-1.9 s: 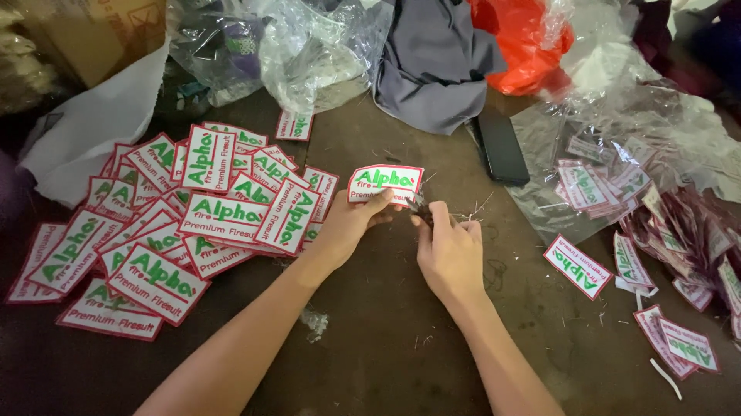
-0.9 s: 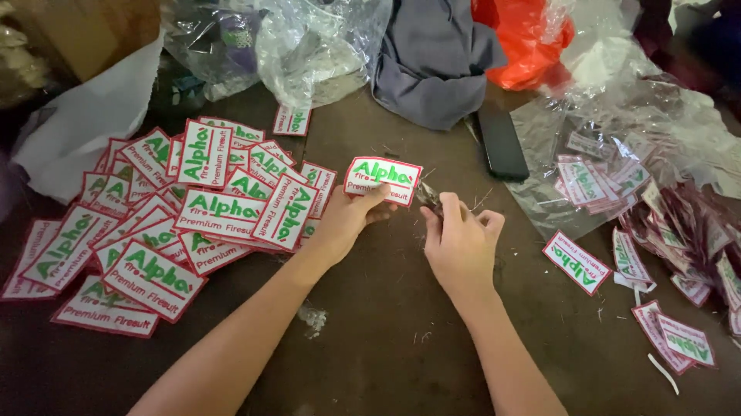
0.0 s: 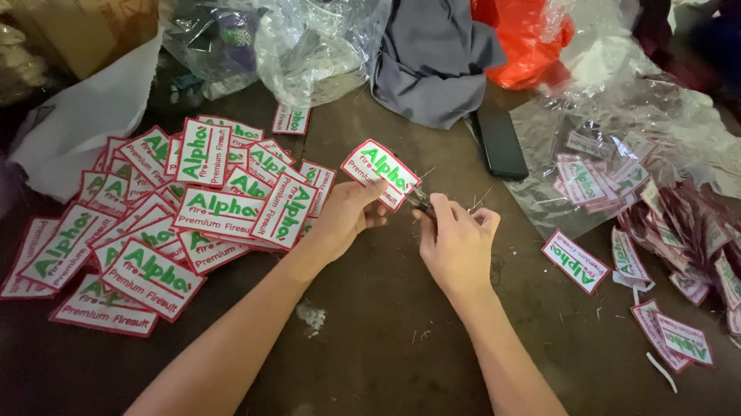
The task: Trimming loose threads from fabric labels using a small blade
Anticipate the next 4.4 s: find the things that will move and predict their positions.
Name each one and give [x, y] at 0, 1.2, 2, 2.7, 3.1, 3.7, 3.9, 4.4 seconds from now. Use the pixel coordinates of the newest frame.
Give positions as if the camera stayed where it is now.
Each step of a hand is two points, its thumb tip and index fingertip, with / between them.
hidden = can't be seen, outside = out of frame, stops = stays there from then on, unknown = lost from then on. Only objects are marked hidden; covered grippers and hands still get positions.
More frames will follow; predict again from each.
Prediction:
left hand: [388, 182]/[387, 193] [388, 189]/[390, 191] [385, 189]/[391, 195] [386, 188]/[389, 194] [388, 189]/[388, 194] [395, 196]/[390, 200] stops

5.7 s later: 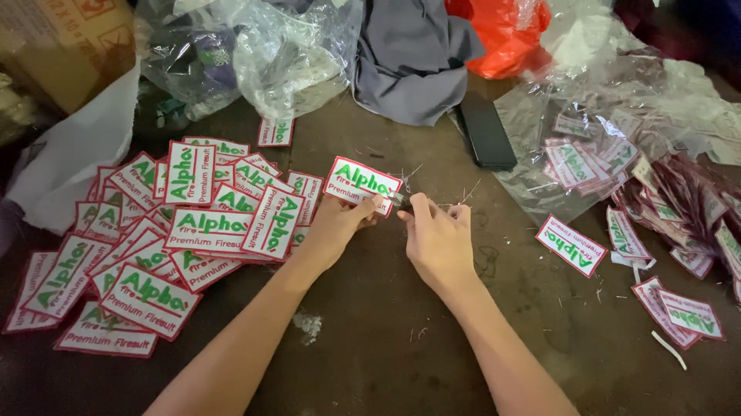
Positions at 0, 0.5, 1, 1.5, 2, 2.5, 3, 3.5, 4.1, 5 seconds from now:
red-bordered Alpha fabric label: [364, 186] [362, 186] [363, 185] [371, 191] [383, 193] [297, 158] [265, 172] [238, 187] stops
red-bordered Alpha fabric label: [572, 245] [572, 245] [572, 245] [572, 245] [572, 245] [572, 245] [572, 245] [555, 225] [425, 192] [407, 183]
small metal thread snips: [402, 202] [402, 204] [400, 199] [414, 207] [425, 212] [457, 191] [608, 210] [574, 199] [461, 194] [417, 191]
left hand: [376, 203]/[373, 192] [378, 203]/[372, 192] [376, 202]/[369, 192] [383, 203]/[378, 196] [353, 172]/[385, 190] [302, 158]/[312, 169] [293, 181]/[291, 166] [308, 182]/[347, 167] [403, 205]/[387, 186] [390, 197]/[385, 190]
right hand: [402, 212]/[409, 211] [403, 210]/[410, 216] [400, 210]/[410, 213] [397, 213]/[418, 212] [412, 204]/[411, 215] [458, 206]/[458, 195] [580, 236]/[578, 234] [559, 217]/[564, 222] [433, 195]/[447, 188] [416, 210]/[435, 195]

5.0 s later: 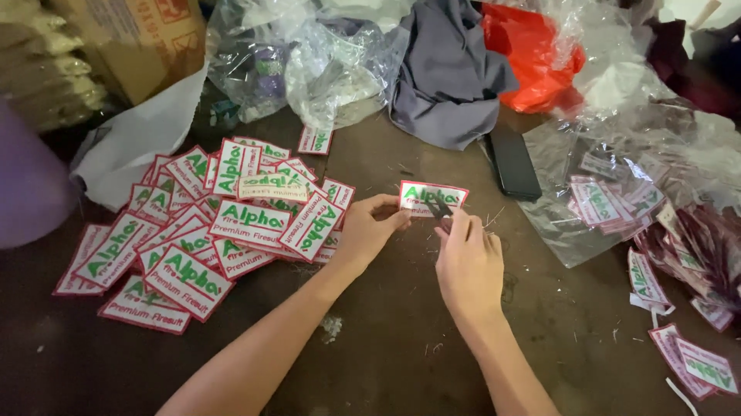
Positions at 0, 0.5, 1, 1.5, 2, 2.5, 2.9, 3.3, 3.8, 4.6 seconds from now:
red-bordered Alpha fabric label: [433, 200] [442, 204] [444, 210] [441, 206] [442, 204] [431, 208] [421, 207] [427, 216] [425, 211] [414, 225]
small metal thread snips: [440, 209] [433, 216] [438, 216] [427, 220] [445, 213] [433, 220] [440, 219] [473, 209] [435, 220] [440, 224]
left hand: [413, 212]/[408, 206] [413, 215]/[419, 206] [415, 220]/[421, 212] [414, 218]/[417, 208] [412, 211]/[417, 194] [411, 216]/[421, 193] [404, 202]/[402, 188] [410, 214]/[411, 198] [411, 211]/[408, 194] [410, 215]/[412, 203]
right hand: [437, 227]/[457, 216] [430, 233]/[447, 220] [441, 227]/[446, 225] [424, 231]/[432, 229] [441, 226]/[452, 222] [425, 229]/[440, 226] [432, 227]/[446, 224] [467, 218]/[472, 218] [430, 230]/[444, 230] [434, 236]/[445, 225]

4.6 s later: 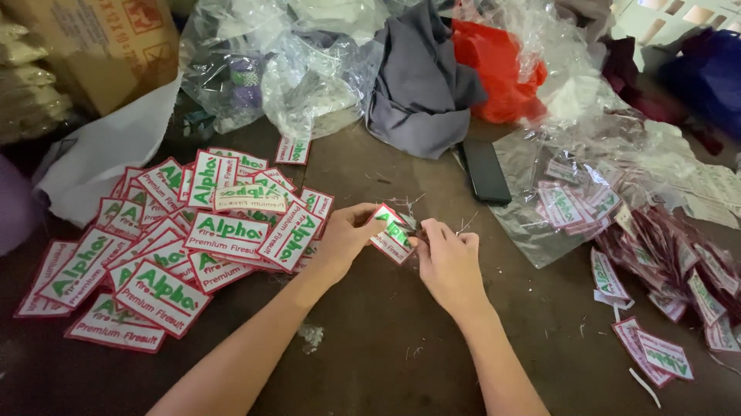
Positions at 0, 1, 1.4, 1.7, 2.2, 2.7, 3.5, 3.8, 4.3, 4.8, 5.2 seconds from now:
red-bordered Alpha fabric label: [391, 232] [394, 238] [398, 214] [400, 215] [404, 217] [405, 213] [391, 203] [390, 202] [390, 203] [391, 204] [379, 197]
small metal thread snips: [417, 230] [419, 233] [417, 226] [409, 226] [424, 223] [409, 227] [415, 225] [409, 226] [408, 224] [401, 227] [418, 221]
left hand: [388, 223]/[389, 211] [387, 227]/[386, 207] [387, 213]/[387, 208] [387, 210]/[388, 204] [389, 211]/[394, 207] [388, 215]/[392, 209] [372, 204]/[373, 196] [366, 199]/[371, 194] [389, 218]/[387, 210] [393, 220]/[389, 209] [383, 215]/[377, 207]
right hand: [412, 242]/[421, 232] [420, 243]/[423, 244] [410, 238]/[429, 235] [405, 240]/[423, 239] [411, 231]/[430, 231] [402, 240]/[418, 242] [408, 240]/[426, 242] [404, 242]/[420, 244] [407, 238]/[416, 240] [403, 240]/[411, 243] [416, 235]/[424, 236]

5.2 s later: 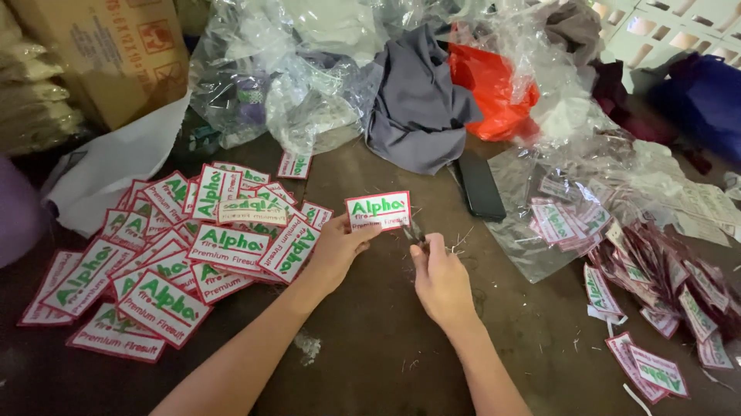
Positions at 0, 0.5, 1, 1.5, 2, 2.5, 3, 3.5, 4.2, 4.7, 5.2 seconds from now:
red-bordered Alpha fabric label: [379, 211] [378, 210] [375, 210] [383, 217] [378, 212] [380, 211] [380, 210] [387, 214] [396, 229] stops
small metal thread snips: [416, 235] [408, 241] [417, 238] [417, 238] [419, 237] [408, 242] [408, 238] [407, 240] [433, 230] [410, 241] [410, 245]
left hand: [382, 228]/[376, 221] [375, 218]/[374, 212] [373, 215]/[369, 205] [378, 224]/[380, 218] [375, 216]/[377, 208] [375, 216]/[373, 206] [373, 215]/[372, 209] [373, 219]/[381, 219] [385, 233]/[395, 242] [402, 244]/[398, 223] [391, 226]/[405, 234]
right hand: [414, 249]/[422, 249] [406, 254]/[417, 254] [414, 250]/[426, 249] [413, 249]/[424, 248] [420, 248]/[427, 251] [408, 256]/[418, 256] [408, 254]/[419, 256] [403, 254]/[415, 257] [426, 242]/[439, 245] [401, 251]/[418, 247] [406, 254]/[417, 251]

